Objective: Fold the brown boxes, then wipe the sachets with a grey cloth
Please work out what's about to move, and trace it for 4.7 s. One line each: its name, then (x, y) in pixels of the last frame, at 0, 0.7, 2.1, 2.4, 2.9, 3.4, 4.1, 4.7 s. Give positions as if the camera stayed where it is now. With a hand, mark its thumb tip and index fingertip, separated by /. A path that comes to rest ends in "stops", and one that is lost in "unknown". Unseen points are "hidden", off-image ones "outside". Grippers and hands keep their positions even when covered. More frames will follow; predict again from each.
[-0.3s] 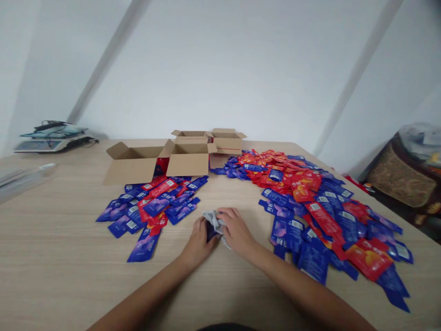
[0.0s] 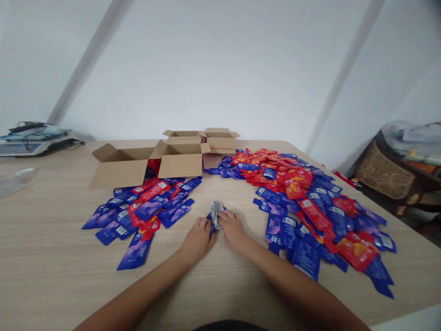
grey cloth: (216, 214) (239, 220) (225, 211) (244, 214) (237, 210) (250, 219) (245, 214) hidden
blue sachet: (211, 225) (197, 208) (193, 205) (193, 205) (193, 205) hidden hidden hidden
blue sachet: hidden hidden (213, 230) (211, 217) (214, 220) (193, 204) stops
blue sachet: hidden hidden (264, 204) (264, 204) (264, 204) (264, 195) (215, 220) (214, 210)
left hand: (212, 235)/(215, 226) (190, 209)/(189, 224) (219, 232)/(216, 235) (206, 232)/(208, 230) (202, 227)/(204, 228) (201, 214)/(199, 208) (209, 230)/(208, 236) (205, 232)/(207, 234)
right hand: (225, 226)/(215, 220) (241, 218)/(232, 214) (220, 231)/(211, 220) (241, 202)/(234, 197) (243, 214)/(234, 210) (268, 195)/(269, 194) (246, 216)/(238, 208) unknown

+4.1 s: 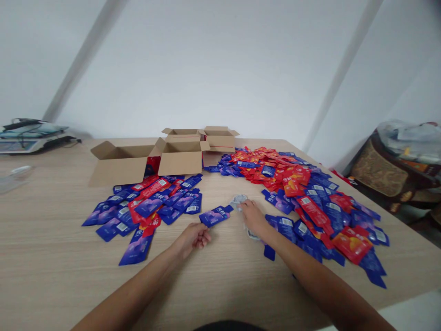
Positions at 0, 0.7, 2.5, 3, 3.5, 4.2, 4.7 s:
grey cloth: (244, 211) hidden (231, 211) (242, 199) (241, 202) (260, 197) (254, 198)
blue sachet: (215, 216) (214, 206) (195, 203) stops
blue sachet: hidden hidden (216, 213) (215, 207) (224, 224) (197, 224) (197, 224)
blue sachet: hidden hidden (271, 237) (271, 237) (271, 237) (271, 237) (253, 234)
left hand: (209, 226)/(209, 232) (205, 228)/(207, 230) (212, 214)/(210, 225) (208, 217)/(210, 214) (214, 235)/(220, 230) (235, 235)/(239, 226) (238, 252)/(245, 241)

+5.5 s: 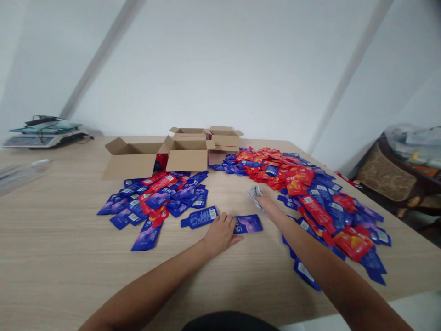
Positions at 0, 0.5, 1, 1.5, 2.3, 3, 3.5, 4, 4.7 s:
grey cloth: (256, 196) (237, 203) (277, 197) (277, 197) (277, 197) (273, 203) (254, 198) (259, 206) (269, 221)
blue sachet: (202, 217) (202, 217) (187, 217) hidden hidden hidden hidden hidden hidden
blue sachet: (247, 223) (229, 223) (221, 214) (200, 201) hidden hidden (183, 205) (183, 205) hidden
blue sachet: hidden hidden (216, 165) (215, 166) (202, 177) (191, 175) hidden hidden hidden
blue sachet: hidden hidden hidden hidden (229, 206) (231, 202) (238, 211) (228, 220) (186, 208)
left hand: (243, 238)/(237, 222) (224, 214)/(225, 226) (219, 220)/(219, 203) (197, 211)/(200, 195) (195, 199)/(192, 199) (204, 185)/(201, 181) (227, 223)/(228, 222) (221, 220)/(223, 233) (185, 205)/(194, 220)
right hand: (253, 194)/(252, 192) (241, 219)/(231, 204) (241, 186)/(243, 177) (219, 169)/(221, 165) (239, 209)/(231, 198) (271, 215)/(269, 199) (263, 208)/(252, 195) unknown

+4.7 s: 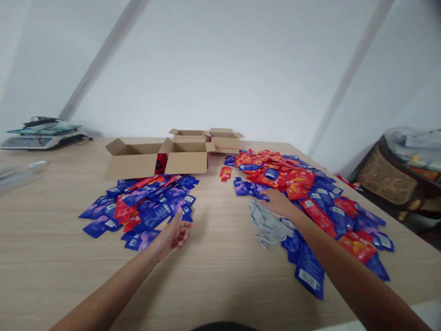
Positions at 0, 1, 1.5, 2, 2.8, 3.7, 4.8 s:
grey cloth: (269, 225) (225, 230) (236, 220) (272, 219) (262, 209) (243, 214) (254, 205)
blue sachet: (260, 192) (229, 230) (224, 234) (162, 196) hidden hidden hidden
blue sachet: (241, 187) (241, 187) (241, 187) (241, 187) (241, 187) (229, 215) (172, 194)
left hand: (184, 209)/(193, 225) (227, 235)/(224, 243) (215, 248)/(219, 248) (175, 203)/(169, 197) (242, 206)/(243, 196) (225, 228)/(224, 219) (175, 194)/(172, 201)
right hand: (261, 205)/(258, 197) (233, 231)/(221, 218) (239, 218)/(228, 211) (271, 211)/(262, 210) (262, 211)/(258, 200) (244, 207)/(236, 200) (256, 207)/(249, 199)

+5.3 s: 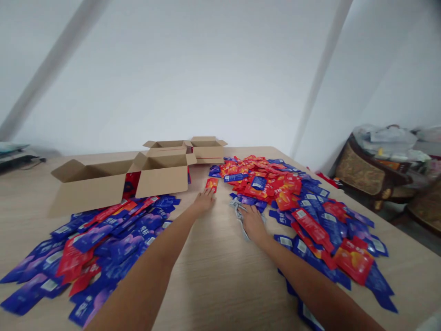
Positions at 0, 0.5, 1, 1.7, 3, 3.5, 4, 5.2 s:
grey cloth: (243, 218) (229, 237) (243, 230) (261, 242) (237, 223) (222, 234) (261, 243) (230, 220)
red sachet: (212, 186) (216, 244) (217, 248) (127, 241) stops
blue sachet: hidden hidden hidden hidden (216, 250) (207, 266) (142, 236) (141, 235)
left hand: (216, 197)/(216, 191) (209, 270)/(217, 260) (204, 263)/(210, 253) (129, 243)/(135, 251) (207, 267)/(211, 258) (201, 254)/(198, 269) (143, 242)/(139, 232) (208, 254)/(209, 256)
right hand: (245, 217)/(238, 209) (231, 233)/(220, 223) (246, 223)/(235, 217) (249, 215)/(250, 209) (243, 236)/(231, 228) (231, 253)/(219, 240) (262, 207)/(258, 201) (236, 233)/(225, 226)

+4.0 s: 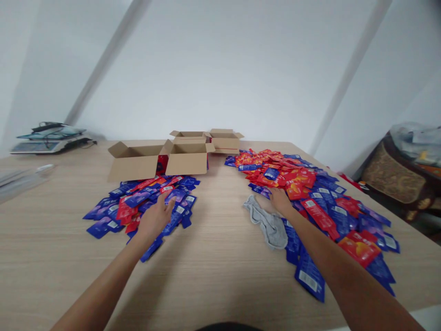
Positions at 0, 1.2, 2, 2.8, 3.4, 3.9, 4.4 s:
grey cloth: (267, 223) (241, 200) (239, 206) (271, 223) (241, 234) (240, 225) (277, 217)
blue sachet: hidden (231, 214) (220, 218) (208, 202) stops
blue sachet: (260, 190) (260, 190) (260, 190) (231, 195) (229, 237) (223, 228) (192, 213)
left hand: (174, 202)/(170, 196) (221, 223)/(222, 225) (211, 217)/(210, 227) (202, 218)/(204, 208) (234, 248)/(231, 227) (219, 218)/(218, 232) unknown
right hand: (272, 193)/(268, 188) (246, 211)/(237, 204) (246, 219)/(236, 211) (251, 200)/(244, 187) (236, 224)/(226, 214) (240, 214)/(229, 205) (271, 200)/(269, 197)

